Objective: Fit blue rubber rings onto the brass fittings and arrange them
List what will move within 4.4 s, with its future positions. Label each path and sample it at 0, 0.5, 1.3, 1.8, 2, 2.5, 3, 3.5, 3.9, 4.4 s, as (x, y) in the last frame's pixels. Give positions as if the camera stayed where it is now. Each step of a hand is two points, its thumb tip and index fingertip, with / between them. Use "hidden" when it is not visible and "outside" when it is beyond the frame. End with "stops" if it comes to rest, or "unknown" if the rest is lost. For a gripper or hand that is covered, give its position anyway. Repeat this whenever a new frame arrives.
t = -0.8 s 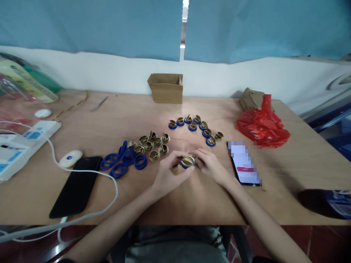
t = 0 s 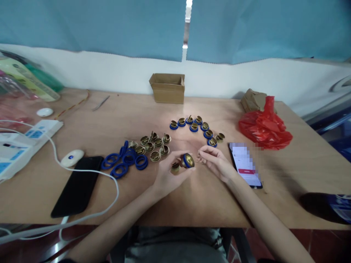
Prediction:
brass fitting with blue ring: (188, 161) (190, 172) (185, 163) (200, 154) (199, 152) (197, 138) stops
brass fitting: (175, 167) (175, 167) (175, 167) (175, 167) (175, 167) (176, 167) (182, 158) (178, 158) (184, 161) (185, 163)
left hand: (192, 168)/(188, 153) (191, 173)/(197, 159) (186, 164)/(187, 152) (183, 163)/(186, 154) (179, 164)/(177, 161) (177, 167)/(176, 166) (183, 161)/(184, 153) (185, 160)/(185, 151) (186, 163)/(189, 155) (189, 165)/(192, 155)
right hand: (199, 153)/(199, 154) (203, 149)/(204, 143) (189, 165)/(195, 170) (202, 151)/(205, 158) (201, 148)/(203, 155) (204, 144)/(199, 143) (194, 152)/(195, 150) (197, 157)/(197, 156) (192, 158)/(192, 159) (192, 157)/(192, 157)

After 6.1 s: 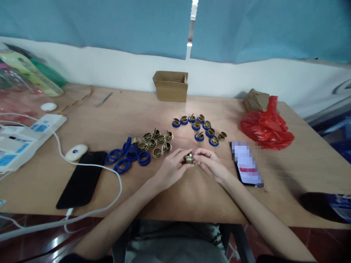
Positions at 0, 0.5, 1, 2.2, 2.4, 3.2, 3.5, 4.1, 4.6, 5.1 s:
brass fitting: (189, 159) (188, 158) (187, 157) (186, 153) (189, 155) (189, 157) (183, 154) stops
brass fitting: (222, 136) (222, 136) (222, 136) (222, 136) (222, 136) (222, 136) (223, 136) (222, 134) (194, 158) (192, 161)
left hand: (191, 163)/(194, 151) (189, 161)/(194, 151) (189, 161)/(194, 152) (188, 158)/(190, 147) (191, 162)/(194, 150) (192, 163)/(192, 153) (184, 157)/(186, 152) (184, 156)/(186, 148) (194, 164)/(192, 151) (190, 160)/(191, 155)
right hand: (193, 157)/(194, 158) (192, 158)/(195, 160) (192, 161)/(194, 163) (192, 160)/(191, 159) (194, 157)/(197, 159) (196, 158)/(197, 157) (228, 138)/(224, 133) (226, 132)/(225, 134) (196, 153)/(197, 153) (195, 157)/(193, 152)

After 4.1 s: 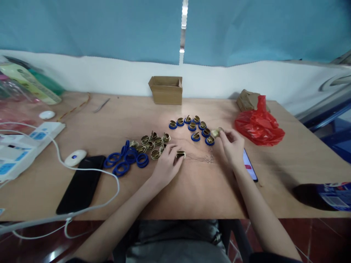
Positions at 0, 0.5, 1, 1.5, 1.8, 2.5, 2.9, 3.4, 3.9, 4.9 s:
brass fitting: (216, 133) (189, 156) (188, 160) (193, 151) (191, 154) (191, 155) (188, 155) (189, 156) (188, 158) (188, 159)
blue rubber ring: (142, 159) (142, 159) (142, 159) (142, 159) (142, 157) (189, 151) (188, 153) stops
left hand: (181, 156)/(182, 148) (190, 163)/(188, 151) (186, 159)/(187, 155) (145, 164)/(144, 162) (145, 163)/(144, 162) (187, 157)/(188, 146) (187, 161)/(190, 150) (185, 160)/(187, 153) (185, 159)/(185, 153) (188, 160)/(183, 155)
right hand: (220, 131)/(219, 133) (192, 153)/(193, 152) (191, 156)/(189, 152) (198, 146)/(195, 148) (196, 149)/(190, 151) (190, 157)/(187, 151) (188, 162)/(194, 143) (190, 157)/(193, 151) (191, 155)/(192, 156) (191, 157)/(192, 154)

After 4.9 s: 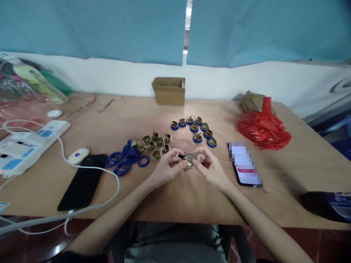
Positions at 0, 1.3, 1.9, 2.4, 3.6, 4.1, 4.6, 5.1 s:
brass fitting: (189, 161) (190, 162) (188, 157) (188, 157) (186, 157) (188, 158) (187, 152) (184, 156)
blue rubber ring: (188, 157) (190, 167) (188, 161) (188, 162) (187, 154) (188, 156) stops
left hand: (188, 161)/(184, 157) (191, 162)/(194, 161) (189, 157)/(188, 158) (189, 157)/(187, 159) (187, 161)/(187, 154) (188, 161)/(183, 158) (183, 155)/(184, 144) (190, 163)/(190, 152)
right hand: (192, 159)/(193, 156) (191, 160)/(192, 154) (190, 157)/(190, 153) (190, 160)/(189, 152) (192, 157)/(193, 154) (193, 159)/(195, 161) (192, 158)/(190, 156) (210, 147)/(205, 144)

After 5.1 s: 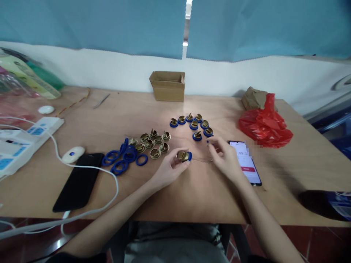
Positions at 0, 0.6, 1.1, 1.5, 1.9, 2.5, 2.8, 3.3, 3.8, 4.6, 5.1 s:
brass fitting: (180, 154) (180, 154) (180, 154) (180, 154) (180, 154) (180, 154) (181, 153) (183, 152) (186, 152) (185, 157) (188, 159)
brass fitting: (183, 156) (188, 166) (189, 165) (185, 163) (192, 167) (195, 164) (199, 149) (196, 145) stops
blue rubber ring: (189, 156) (190, 167) (187, 165) (189, 163) (195, 168) (198, 165) (201, 150) (196, 147) stops
left hand: (190, 162)/(190, 151) (190, 174)/(194, 164) (191, 173)/(190, 160) (190, 170)/(190, 157) (192, 172)/(199, 162) (197, 169)/(198, 160) (200, 149)/(202, 136) (186, 155)/(184, 151) (184, 156)/(185, 148) (188, 159)/(191, 153) (190, 163)/(193, 152)
right hand: (210, 146)/(205, 142) (213, 151)/(213, 148) (210, 149)/(210, 149) (210, 148)/(208, 150) (209, 145)/(209, 147) (211, 141)/(210, 145) (214, 138)/(212, 142) (205, 142)/(206, 148) (202, 145)/(202, 150) (197, 152)/(201, 155) (191, 153)/(183, 154)

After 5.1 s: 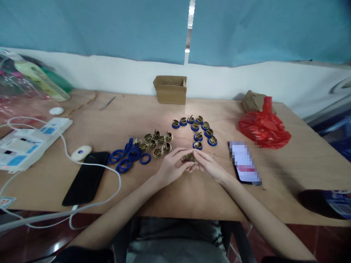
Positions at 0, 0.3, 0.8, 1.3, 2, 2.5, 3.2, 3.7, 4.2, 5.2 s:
brass fitting: (190, 157) (193, 153) (192, 155) (193, 155) (192, 152) (192, 154) (196, 152) (194, 153) (194, 156) (194, 152)
blue rubber ring: (134, 154) (133, 154) (133, 153) (177, 145) (191, 153) (192, 155) (195, 153) (193, 154) (194, 156) (193, 153)
left hand: (192, 161)/(195, 151) (161, 148)/(161, 140) (137, 154)/(130, 149) (176, 150)/(174, 148) (192, 158)/(193, 147) (195, 161)/(192, 151) (191, 156)/(195, 148) (190, 157)/(194, 149) (190, 157)/(194, 154) (191, 157)/(194, 149)
right hand: (193, 152)/(186, 153) (195, 149)/(191, 151) (193, 150)/(190, 153) (195, 149)/(191, 153) (196, 150)/(189, 150) (196, 149)/(187, 153) (199, 148)/(191, 147) (197, 150)/(191, 152) (198, 154)/(195, 159) (197, 156)/(194, 150)

